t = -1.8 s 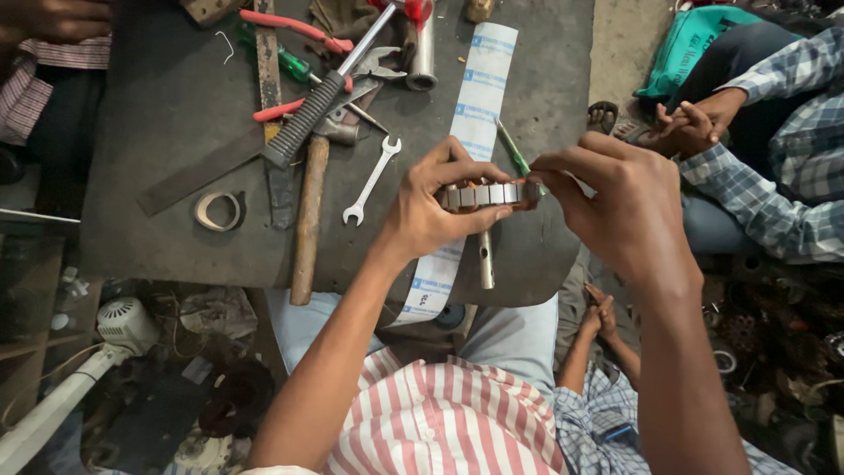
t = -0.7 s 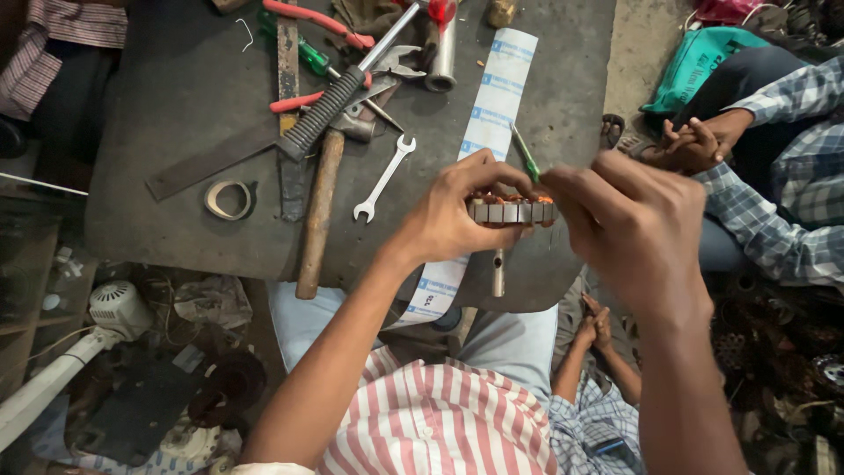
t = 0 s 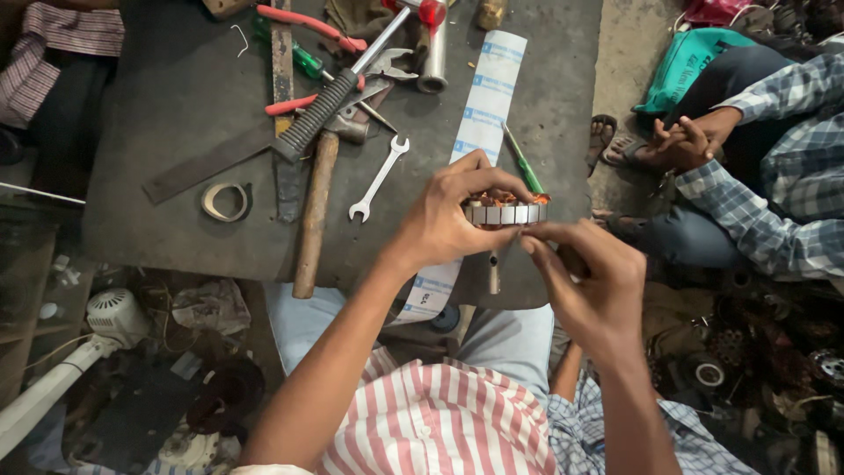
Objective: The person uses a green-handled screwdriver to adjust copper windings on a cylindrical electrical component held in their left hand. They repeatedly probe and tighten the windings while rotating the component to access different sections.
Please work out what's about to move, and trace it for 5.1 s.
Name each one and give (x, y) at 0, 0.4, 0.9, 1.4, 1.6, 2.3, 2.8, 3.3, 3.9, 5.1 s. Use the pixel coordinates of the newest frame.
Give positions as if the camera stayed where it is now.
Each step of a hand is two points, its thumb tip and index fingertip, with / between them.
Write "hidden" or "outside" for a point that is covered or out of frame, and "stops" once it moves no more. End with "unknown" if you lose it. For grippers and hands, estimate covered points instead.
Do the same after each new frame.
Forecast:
round metal stator with copper windings: (505, 212) (506, 199) (505, 203) (506, 209) (505, 208) (511, 225) (509, 233) (510, 233) (510, 229) (512, 202)
thin copper wire strand: (522, 230) (526, 234) (552, 223) (554, 197) (551, 195) hidden hidden hidden (538, 252) (530, 273)
left hand: (516, 231)/(527, 194) (525, 229)/(525, 181) (521, 221)/(523, 187) (517, 229)/(525, 193) (514, 231)/(524, 192) (523, 248)/(520, 198) (522, 260)/(536, 207) (521, 261)/(533, 213) (522, 255)/(528, 215) (518, 218)/(521, 185)
right hand: (528, 243)/(532, 230) (536, 252)/(536, 237) (564, 232)/(567, 220) (563, 208)/(567, 187) (562, 206)/(565, 186) (550, 197)/(561, 176) (541, 219)/(562, 214) (546, 235)/(552, 218) (547, 267)/(548, 252) (560, 332)/(549, 314)

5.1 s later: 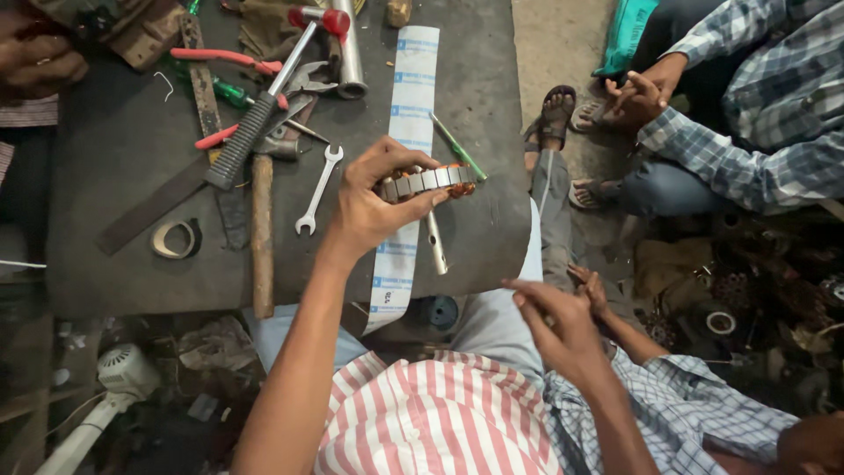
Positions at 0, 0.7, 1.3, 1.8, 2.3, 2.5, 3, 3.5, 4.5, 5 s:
round metal stator with copper windings: (427, 183) (425, 186) (427, 188) (427, 187) (423, 184) (427, 189) (426, 190) (422, 187) (436, 211) (429, 200)
thin copper wire strand: (480, 251) (497, 256) hidden hidden (441, 219) (462, 212) (470, 175) hidden hidden (464, 216)
left hand: (437, 197)/(432, 165) (436, 199)/(430, 167) (441, 208)/(438, 173) (440, 208)/(436, 169) (442, 214)/(429, 167) (441, 211)/(428, 171) (438, 211)/(423, 173) (436, 209)/(419, 170) (448, 242)/(450, 190) (445, 222)/(439, 185)
right hand: (519, 302)/(507, 286) (656, 443)/(631, 424) (521, 274)/(528, 241) (449, 229)/(456, 218) (452, 245)/(449, 225) (477, 233)/(476, 214) (478, 181)/(490, 165) (464, 167)/(478, 152) (441, 156)/(463, 143) (484, 226)/(505, 216)

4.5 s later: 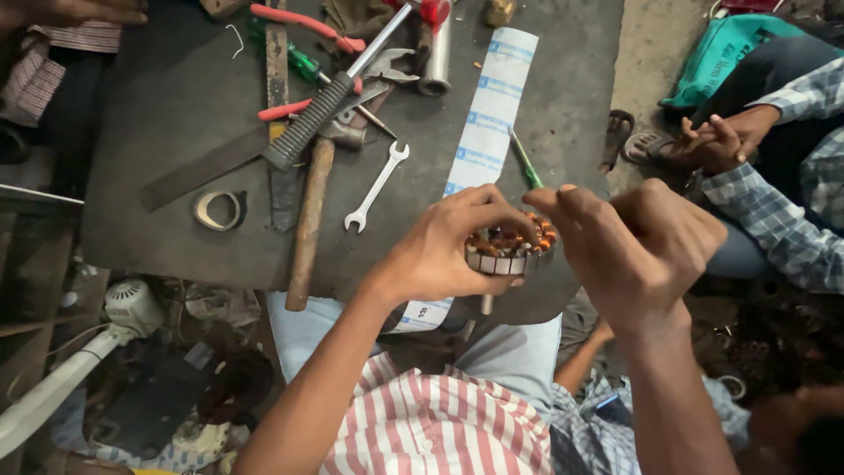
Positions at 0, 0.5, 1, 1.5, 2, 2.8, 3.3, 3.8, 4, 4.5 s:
round metal stator with copper windings: (509, 251) (504, 238) (502, 228) (496, 211) (499, 208) (498, 211) (498, 218) (509, 249) (506, 248) (503, 229)
thin copper wire strand: hidden (548, 276) (518, 276) (518, 262) (534, 247) (546, 184) hidden hidden hidden (555, 253)
left hand: (514, 287)/(530, 233) (517, 266)/(520, 225) (517, 249)/(520, 211) (511, 242)/(508, 189) (513, 228)/(511, 188) (511, 233)/(510, 192) (511, 239)/(509, 200) (522, 278)/(531, 223) (518, 280)/(528, 226) (514, 250)/(510, 213)
right hand: (538, 203)/(570, 198) (569, 292)/(597, 290) (533, 318)/(528, 297) (540, 316)/(535, 287) (568, 286)/(559, 261) (552, 174)/(562, 157) (531, 175)/(534, 159) (518, 182)/(541, 170) (523, 187)/(545, 178) (565, 263)/(582, 256)

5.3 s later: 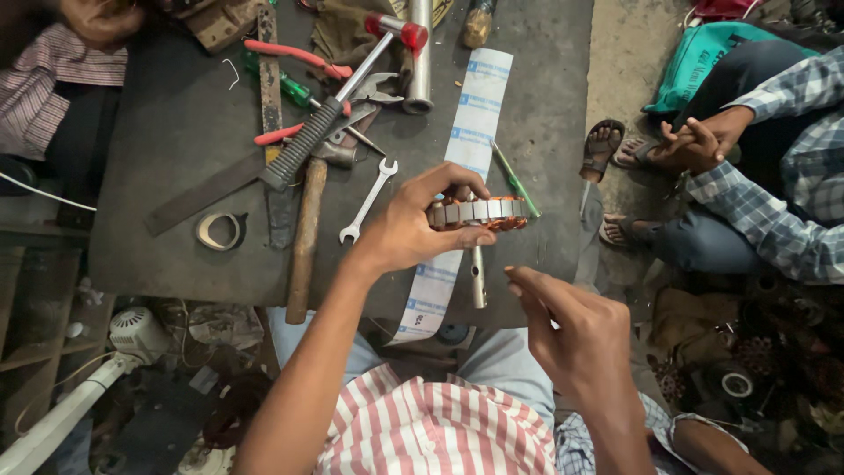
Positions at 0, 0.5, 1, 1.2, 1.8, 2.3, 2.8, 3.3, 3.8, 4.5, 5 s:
round metal stator with copper windings: (479, 212) (493, 206) (489, 205) (486, 208) (495, 230) (486, 219) (485, 218) (483, 215) (481, 214) (476, 217) (479, 223)
thin copper wire strand: (500, 253) (536, 211) hidden hidden hidden hidden (497, 247) (512, 250) (498, 247) hidden hidden
left hand: (492, 241)/(481, 195) (502, 220)/(493, 190) (500, 214)/(481, 187) (493, 217)/(480, 190) (509, 252)/(511, 200) (503, 235)/(494, 197) (504, 230)/(494, 196) (501, 235)/(491, 196) (497, 235)/(487, 196) (489, 232)/(479, 198) (495, 240)/(485, 198)
right hand: (522, 289)/(514, 269) (566, 224)/(550, 208) (530, 178)/(534, 167) (523, 175)/(520, 164) (503, 162)/(523, 155) (522, 192)/(542, 189) (500, 265)/(510, 253) (528, 277)/(527, 262) (527, 284)/(512, 258) (520, 191)/(532, 179) (507, 186)/(511, 169)

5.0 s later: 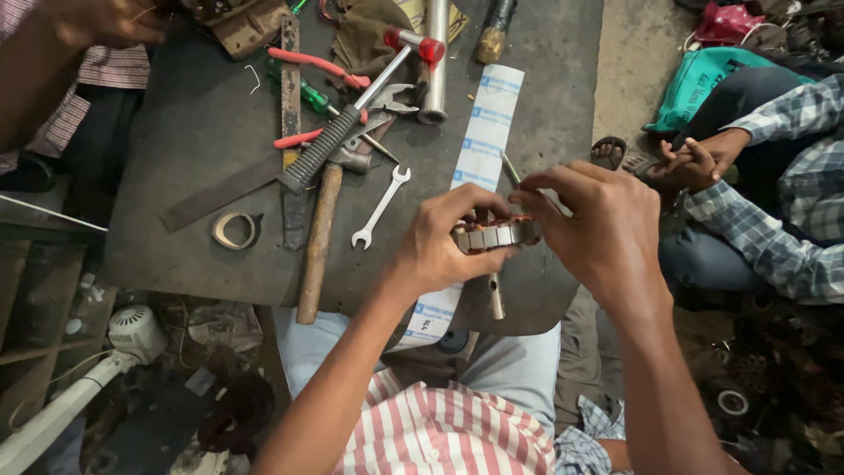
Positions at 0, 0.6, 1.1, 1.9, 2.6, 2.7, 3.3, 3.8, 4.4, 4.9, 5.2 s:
thin copper wire strand: hidden hidden hidden (526, 257) (548, 224) hidden hidden hidden hidden (540, 253) (522, 264)
left hand: (509, 251)/(501, 209) (516, 266)/(510, 218) (513, 246)/(507, 215) (515, 255)/(505, 207) (510, 245)/(506, 213) (510, 249)/(508, 216) (512, 259)/(509, 213) (521, 272)/(519, 213) (512, 256)/(504, 224) stops
right hand: (524, 198)/(528, 182) (523, 191)/(533, 194) (539, 267)/(551, 256) (543, 284)/(542, 269) (566, 231)/(563, 216) (556, 215)/(560, 202) (535, 202)/(531, 189) (521, 204)/(543, 200) (532, 276)/(539, 259) (561, 266)/(555, 257) (538, 290)/(535, 273)

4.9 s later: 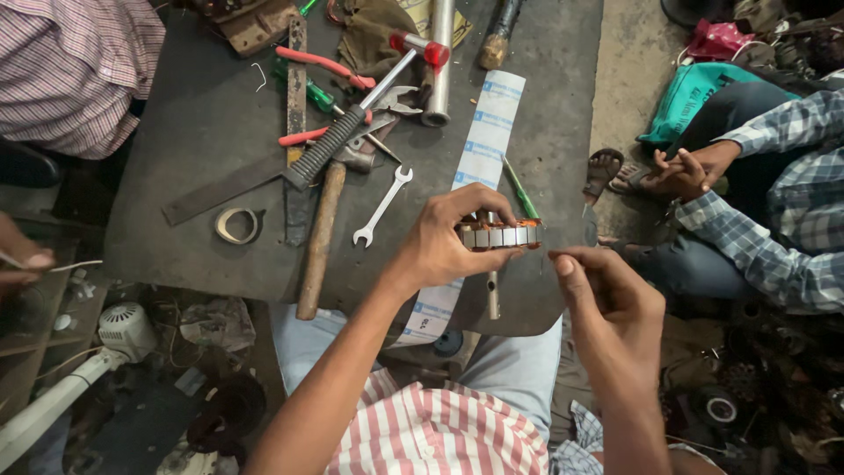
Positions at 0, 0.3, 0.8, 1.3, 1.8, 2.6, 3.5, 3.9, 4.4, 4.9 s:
round metal stator with copper windings: (498, 236) (497, 233) (495, 226) (496, 224) (498, 236) (505, 258) (506, 256) (496, 233) (508, 224) (503, 221)
thin copper wire strand: (539, 251) (522, 262) (511, 257) (554, 224) hidden hidden hidden hidden hidden (536, 249)
left hand: (512, 254)/(506, 220) (515, 252)/(504, 218) (510, 245)/(501, 211) (504, 241)/(499, 210) (510, 255)/(507, 220) (517, 282)/(532, 240) (511, 276)/(526, 244) (505, 249)/(507, 212) (497, 254)/(516, 196) (509, 232)/(511, 200)
right hand: (560, 264)/(555, 255) (538, 287)/(535, 271) (530, 291)/(523, 264) (573, 223)/(584, 221) (530, 208)/(544, 194) (546, 253)/(559, 257) (540, 321)/(524, 282) (530, 305)/(517, 259) (520, 300)/(511, 252) (555, 266)/(564, 262)

